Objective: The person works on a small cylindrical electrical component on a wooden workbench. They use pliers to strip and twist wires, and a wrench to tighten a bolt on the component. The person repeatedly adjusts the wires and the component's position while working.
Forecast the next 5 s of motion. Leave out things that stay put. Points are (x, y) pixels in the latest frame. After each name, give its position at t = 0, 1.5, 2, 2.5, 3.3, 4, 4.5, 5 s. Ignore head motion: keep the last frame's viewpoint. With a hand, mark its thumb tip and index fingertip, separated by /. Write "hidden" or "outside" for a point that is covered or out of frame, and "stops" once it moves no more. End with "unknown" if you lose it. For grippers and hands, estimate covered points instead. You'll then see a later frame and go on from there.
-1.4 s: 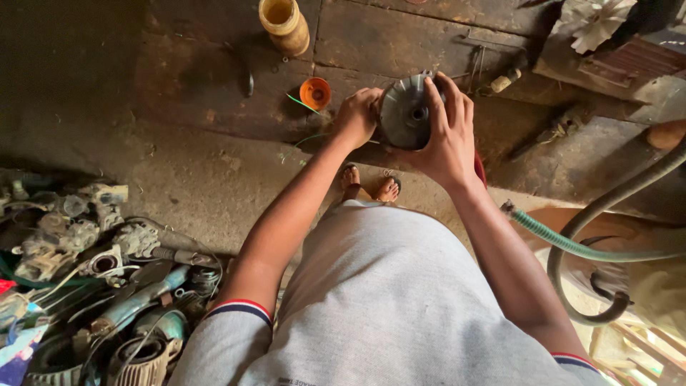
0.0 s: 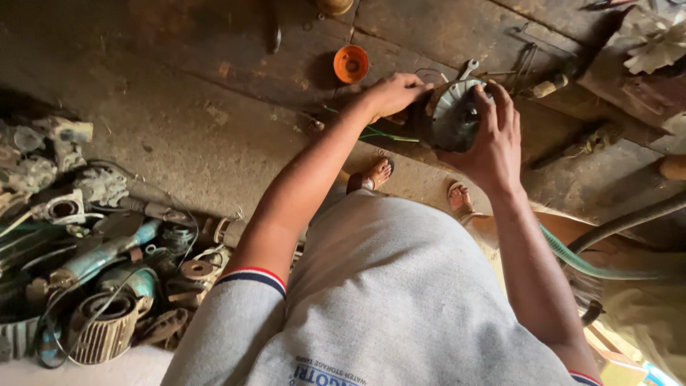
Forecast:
small grey cylindrical motor with wires: (456, 115) (454, 119) (449, 124) (472, 123) (462, 121) (465, 110) stops
left hand: (432, 86)/(425, 90) (445, 101)/(426, 95) (450, 110)/(414, 90) (469, 154)/(458, 95) (463, 152)/(461, 84) (473, 134)/(454, 72) (472, 132)/(458, 73) (469, 132)/(458, 76)
right hand: (439, 152)/(478, 87) (430, 155)/(470, 89) (426, 155)/(468, 95) (527, 156)/(517, 110) (505, 107)/(474, 90) (451, 158)/(458, 162) (470, 144)/(462, 168) (465, 147)/(458, 171)

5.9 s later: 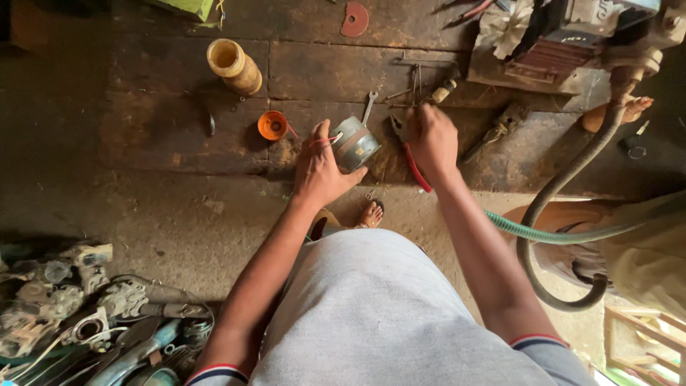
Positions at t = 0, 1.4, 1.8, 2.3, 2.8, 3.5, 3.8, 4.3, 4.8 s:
small grey cylindrical motor with wires: (353, 144) (366, 125) (364, 125) (358, 128) stops
small black and white electrical part: (442, 93) (405, 155) (416, 109) stops
left hand: (362, 169)/(325, 121) (366, 156)/(371, 130) (367, 156)/(369, 135) (369, 149)/(365, 135) (369, 142)/(367, 131) (372, 147)/(369, 137) (371, 149)/(367, 140) (367, 149)/(364, 140) (362, 149)/(359, 141)
right hand: (412, 114)/(421, 121) (409, 128)/(411, 120) (422, 88)/(418, 73) (390, 152)/(382, 148) (390, 148)/(386, 159) (384, 151)/(385, 152) (385, 155)/(387, 156) (386, 154)/(382, 161) (380, 157)/(382, 161)

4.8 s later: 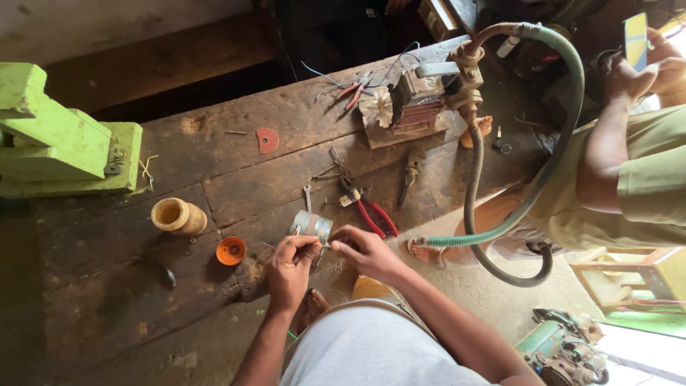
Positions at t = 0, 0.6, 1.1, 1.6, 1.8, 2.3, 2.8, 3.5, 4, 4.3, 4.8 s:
long thin metal bolt: (326, 246) (325, 248) (327, 247) (331, 248) (356, 225) (361, 219) (354, 228) (341, 242) (339, 245) (334, 239) (335, 236)
left hand: (318, 244)/(313, 240) (305, 243)/(310, 241) (315, 251)/(320, 266) (324, 252)/(329, 253) (296, 242)/(303, 249) (263, 202)/(260, 200) (259, 203)/(262, 195) (301, 251)/(281, 225) (318, 253)/(278, 228) (321, 241)/(282, 218) (320, 230)/(287, 214)
right hand: (334, 244)/(338, 246) (338, 254)/(334, 243) (339, 246)/(337, 237) (340, 251)/(339, 240) (370, 231)/(367, 223) (390, 233)/(388, 221) (379, 233)/(376, 225) (366, 238)/(363, 234) (360, 240)/(358, 237) (349, 249)/(345, 243) (346, 244)/(340, 243)

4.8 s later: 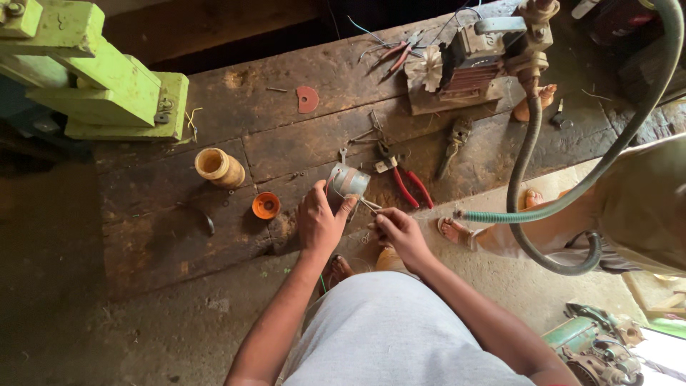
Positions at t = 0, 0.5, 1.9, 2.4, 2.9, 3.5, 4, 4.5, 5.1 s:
long thin metal bolt: (370, 208) (370, 202) (367, 195) (368, 177) (381, 176) (385, 198) (377, 189) stops
small black and white electrical part: (385, 164) (385, 164) (385, 164) (385, 164) (385, 164) (385, 164) (385, 164) (385, 164) (410, 170)
left hand: (355, 200)/(323, 181) (355, 199)/(324, 177) (356, 193)/(321, 167) (354, 196)/(328, 170) (354, 196)/(329, 172) (352, 192)/(332, 167) (351, 202)/(316, 186) (359, 211)/(315, 177) (356, 207)/(327, 166)
right hand: (380, 217)/(374, 215) (383, 212)/(379, 203) (373, 214)/(371, 195) (373, 179)/(365, 175) (377, 181)/(373, 175) (385, 201)/(385, 213) (404, 193)/(406, 189) (405, 204)/(409, 188) (416, 198)/(407, 199)

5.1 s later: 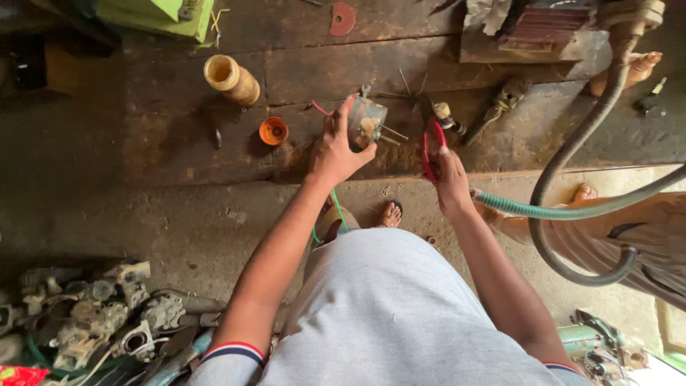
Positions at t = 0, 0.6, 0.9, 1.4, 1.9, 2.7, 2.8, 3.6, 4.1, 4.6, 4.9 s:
small grey cylindrical motor with wires: (364, 123) (358, 123) (356, 126) (354, 128) (356, 122) (354, 128) (353, 125) (344, 133) (341, 135) (338, 139) (321, 133)
red-handled pliers: (432, 140) (449, 141) (410, 172) (403, 175) (450, 161) (406, 140) (423, 133) (431, 127) (418, 149) (413, 140) (411, 158)
small black and white electrical part: (445, 115) (470, 108) (461, 102) stops
left hand: (374, 146)/(348, 93) (376, 144)/(345, 99) (378, 147)/(349, 96) (377, 147)/(350, 96) (383, 137)/(342, 94) (380, 137)/(339, 98) (379, 138)/(339, 101) (370, 140)/(332, 103) (369, 143)/(333, 105) (353, 136)/(333, 104) (340, 95)/(334, 71)
right hand: (446, 149)/(437, 149) (437, 183)/(438, 157) (412, 195)/(413, 178) (407, 176)/(414, 172) (422, 170)/(450, 140) (409, 167)/(425, 126) (411, 162)/(428, 114) (421, 156)/(437, 103) (411, 172)/(433, 131) (420, 164)/(435, 116) (420, 176)/(433, 135)

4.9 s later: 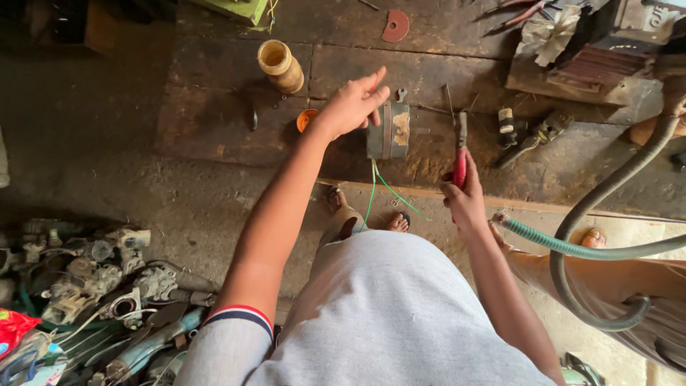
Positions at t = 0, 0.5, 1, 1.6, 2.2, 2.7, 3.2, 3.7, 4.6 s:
red-handled pliers: (461, 159) (484, 161) (457, 144) (440, 141) (405, 134) stops
long thin metal bolt: (450, 103) (450, 103) (450, 103) (450, 103) (481, 82) (425, 160) (409, 177) (412, 175) (451, 172)
left hand: (385, 93)/(383, 70) (381, 121)/(381, 79) (369, 128)/(362, 79) (326, 153)/(319, 138) (341, 159)/(338, 141) (404, 170)/(401, 160) (400, 184)/(400, 174) (397, 179)/(398, 170) (361, 133)/(362, 125)
right hand: (443, 187)/(463, 150) (439, 180)/(479, 150) (453, 177)/(472, 137) (445, 160)/(452, 142) (480, 99)/(476, 100) (446, 168)/(434, 161) (423, 180)/(416, 183) (420, 178)/(413, 182) (470, 184)/(470, 179)

